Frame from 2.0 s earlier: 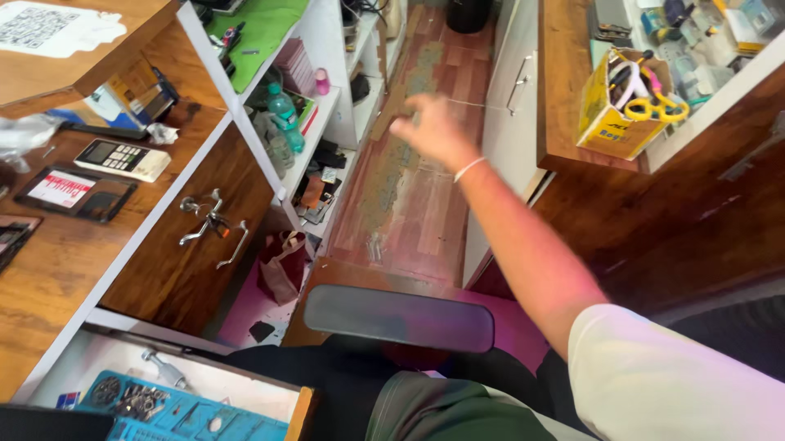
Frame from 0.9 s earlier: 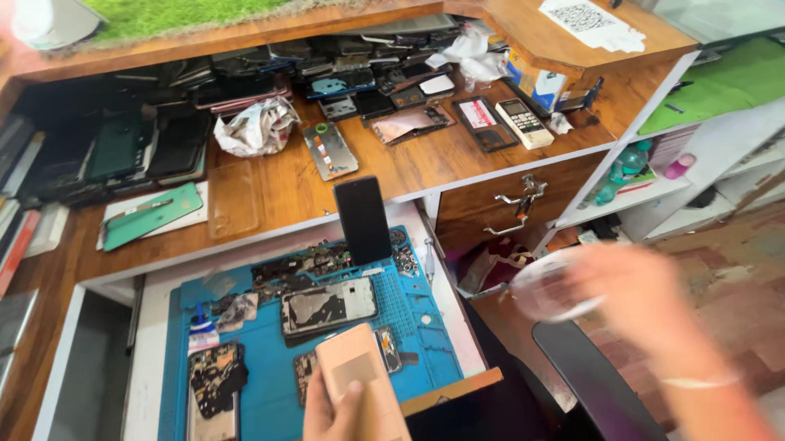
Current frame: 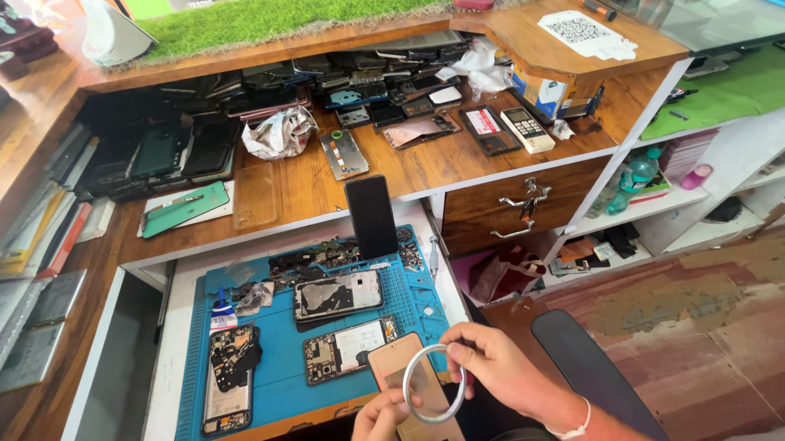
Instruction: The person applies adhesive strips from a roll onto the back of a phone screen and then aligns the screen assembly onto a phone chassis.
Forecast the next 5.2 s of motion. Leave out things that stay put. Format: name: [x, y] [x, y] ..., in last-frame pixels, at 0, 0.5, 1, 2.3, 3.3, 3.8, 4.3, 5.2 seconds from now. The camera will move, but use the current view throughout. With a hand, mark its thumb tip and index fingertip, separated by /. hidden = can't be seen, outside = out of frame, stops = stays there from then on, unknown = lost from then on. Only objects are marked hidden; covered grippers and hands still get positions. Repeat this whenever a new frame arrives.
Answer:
white adhesive tape roll: [434, 382] [427, 372] [424, 359] [411, 343] [422, 346] [420, 348] [420, 351] [422, 328]
copper-backed phone screen: [413, 390] [407, 393] [399, 392] [397, 391] [386, 383] [387, 388] [388, 386] [387, 358]
left hand: [401, 407]/[415, 404] [407, 393]/[419, 395] [397, 384]/[415, 386] [388, 374]/[406, 371] [393, 373]/[395, 366] [394, 375]/[394, 368] [396, 379]/[396, 371] [393, 346]/[394, 343]
right hand: [450, 345]/[442, 351] [435, 361]/[417, 329] [429, 334]/[424, 326] [440, 329]/[428, 312] [437, 359]/[421, 313] [435, 363]/[420, 314] [432, 363]/[419, 316] [442, 333]/[428, 299]

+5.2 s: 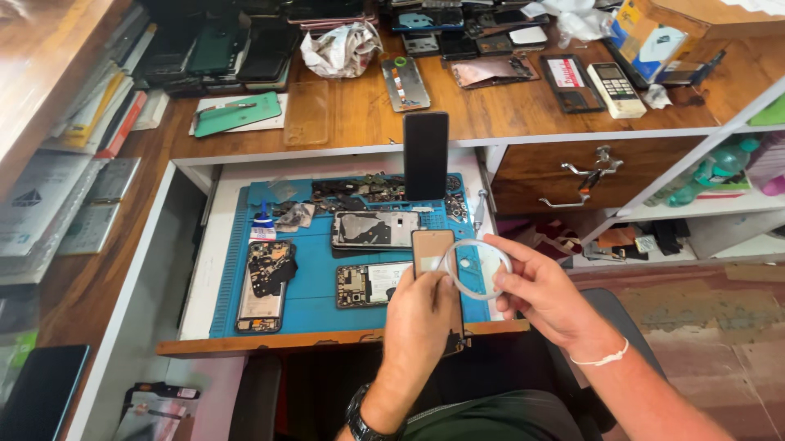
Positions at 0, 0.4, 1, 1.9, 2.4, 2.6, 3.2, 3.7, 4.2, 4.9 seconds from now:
white adhesive tape roll: [477, 269] [484, 267] [482, 272] [500, 307] [491, 297] [486, 314] [470, 319] stops
copper-backed phone screen: [438, 290] [442, 289] [440, 295] [437, 308] [420, 327] [425, 364] [433, 388] stops
left hand: [448, 280]/[447, 278] [452, 279]/[450, 277] [447, 290]/[447, 288] [456, 306]/[448, 299] [425, 299]/[404, 258] [426, 330]/[403, 291] [432, 337]/[422, 317] [434, 336]/[424, 317] [437, 338]/[427, 318] [436, 337]/[428, 323]
right hand: [497, 279]/[485, 243] [503, 279]/[492, 240] [497, 287]/[490, 239] [472, 294]/[467, 288] [483, 297]/[477, 281] [474, 315]/[466, 300] [459, 330]/[447, 313] [462, 335]/[448, 314] [465, 336]/[451, 316] [466, 340]/[453, 318]

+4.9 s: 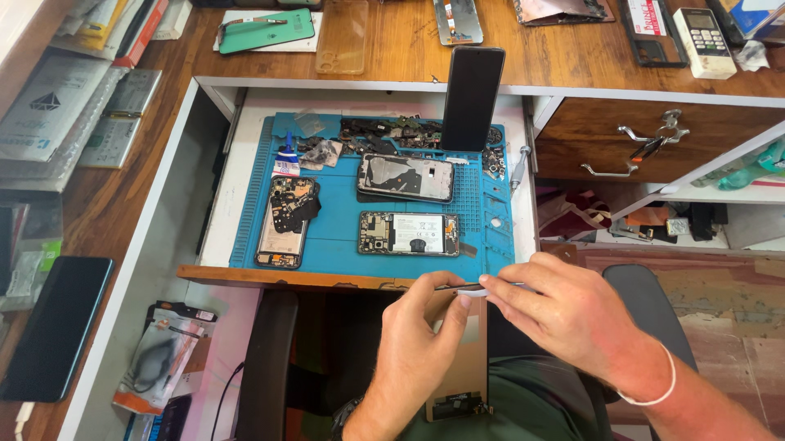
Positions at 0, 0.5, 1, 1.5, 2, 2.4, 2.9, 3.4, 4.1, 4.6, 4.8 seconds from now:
white adhesive tape roll: [505, 289] [508, 294] [527, 307] [502, 306] [505, 307] [500, 309] [509, 312] [505, 311] [531, 293] [547, 333] [541, 365]
copper-backed phone screen: [457, 352] [459, 353] [464, 354] [461, 347] [461, 348] [458, 347] [457, 355] [448, 368] [459, 368] [458, 343] [435, 332]
left hand: [466, 299]/[457, 283] [464, 297]/[458, 287] [469, 300]/[461, 293] [465, 307]/[444, 297] [464, 304]/[460, 290] [462, 302]/[455, 295] [458, 310]/[457, 294] [450, 316]/[453, 303] [472, 305]/[465, 305] [457, 301]/[452, 295] [432, 289]/[429, 283]
right hand: [498, 306]/[488, 281] [499, 310]/[493, 285] [496, 301]/[506, 291] [488, 309]/[500, 303] [482, 313]/[484, 293] [482, 315]/[479, 294] [485, 308]/[488, 292] [481, 311]/[482, 293] [510, 343]/[497, 318] [528, 368]/[508, 361] [544, 372]/[541, 353]

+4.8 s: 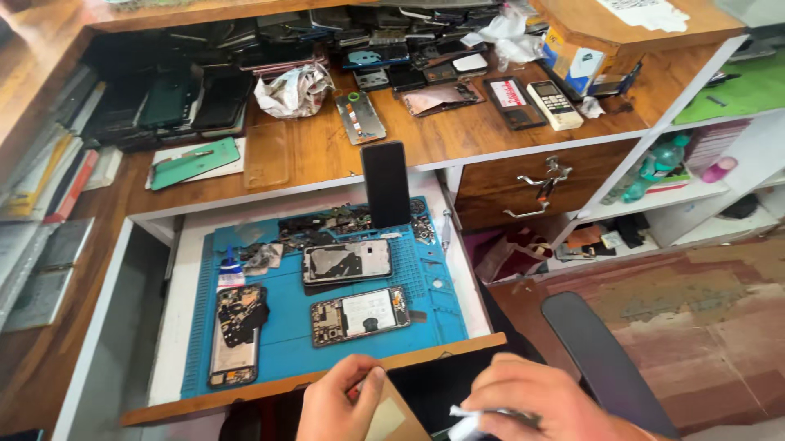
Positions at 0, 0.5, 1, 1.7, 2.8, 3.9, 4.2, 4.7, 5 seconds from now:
white adhesive tape roll: [481, 423] [465, 405] [475, 378] [454, 363] [451, 364] [450, 375] [450, 376] [453, 382] [462, 391]
copper-backed phone screen: [392, 414] [409, 370] [433, 367] [437, 351] [429, 354] [421, 361] [421, 363] [422, 364] [427, 366]
left hand: [380, 369]/[378, 363] [382, 344]/[384, 333] [414, 353]/[414, 330] [417, 346]/[410, 315] [409, 336]/[410, 319] [399, 332]/[404, 322] [400, 332]/[404, 322] [393, 332]/[400, 324] [389, 332]/[398, 323]
right hand: [485, 429]/[478, 410] [449, 390]/[437, 358] [440, 352]/[438, 337] [432, 350]/[418, 324] [432, 344]/[423, 323] [428, 368]/[416, 334] [428, 368]/[416, 334] [427, 368]/[413, 334] [438, 387]/[425, 343]

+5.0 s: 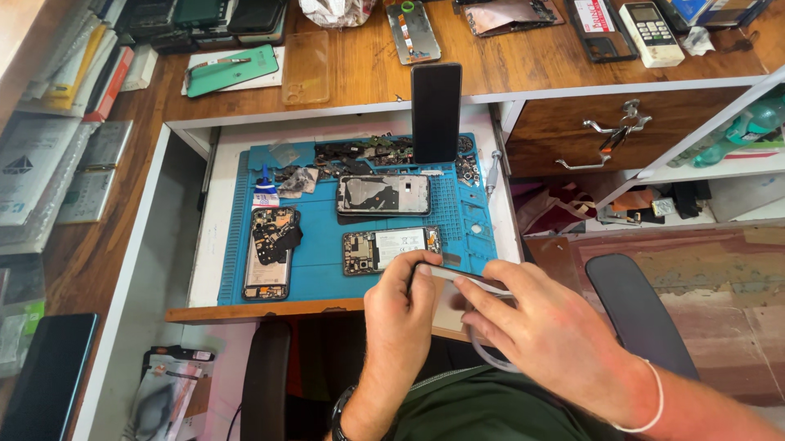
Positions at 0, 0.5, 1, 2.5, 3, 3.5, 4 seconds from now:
white adhesive tape roll: [500, 336] [505, 340] [514, 344] [519, 341] [519, 337] [517, 338] [542, 341]
left hand: [425, 268]/[435, 260] [427, 270]/[436, 264] [447, 278]/[434, 266] [429, 271]/[421, 262] [413, 263]/[405, 253] [408, 263]/[399, 255] [399, 265]/[393, 257]
right hand: [473, 329]/[466, 283] [475, 326]/[472, 285] [477, 323]/[466, 283] [483, 328]/[478, 285] [493, 332]/[476, 284] [493, 325]/[474, 277] [523, 325]/[499, 289]

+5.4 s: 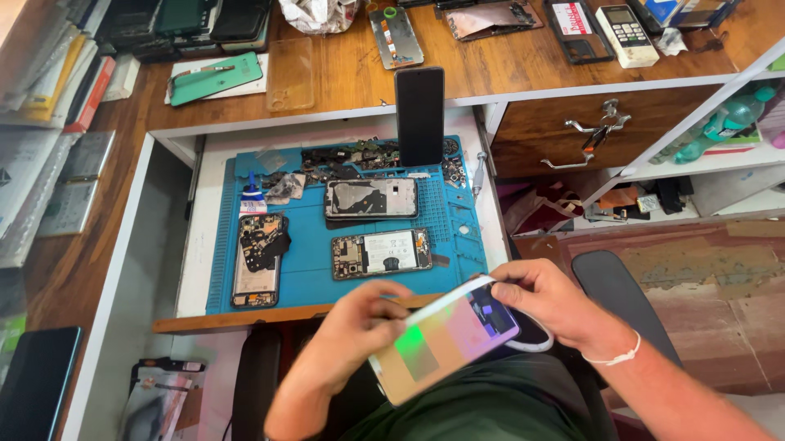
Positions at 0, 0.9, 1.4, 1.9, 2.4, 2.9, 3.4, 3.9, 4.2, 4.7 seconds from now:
white adhesive tape roll: [527, 325] [474, 280] [452, 293] [481, 300] [482, 287] [532, 280] [500, 349] [498, 351] [498, 349] [503, 348]
copper-backed phone screen: [439, 339] [434, 334] [411, 343] [405, 342] [412, 338] [423, 318] [460, 366] [458, 376] stops
left hand: [400, 330]/[407, 299] [445, 294]/[441, 293] [421, 302]/[418, 301] [420, 306]/[411, 308] [428, 297]/[415, 301] [406, 267]/[407, 269] [436, 313]/[438, 287] [440, 322]/[443, 300] [440, 322]/[440, 299] [449, 320]/[449, 299]
right hand: [492, 291]/[480, 292] [482, 324]/[469, 278] [448, 313]/[427, 287] [460, 301]/[462, 289] [475, 340]/[455, 334] [540, 287]/[532, 264] [492, 323]/[487, 313] [472, 320]/[470, 305] stops

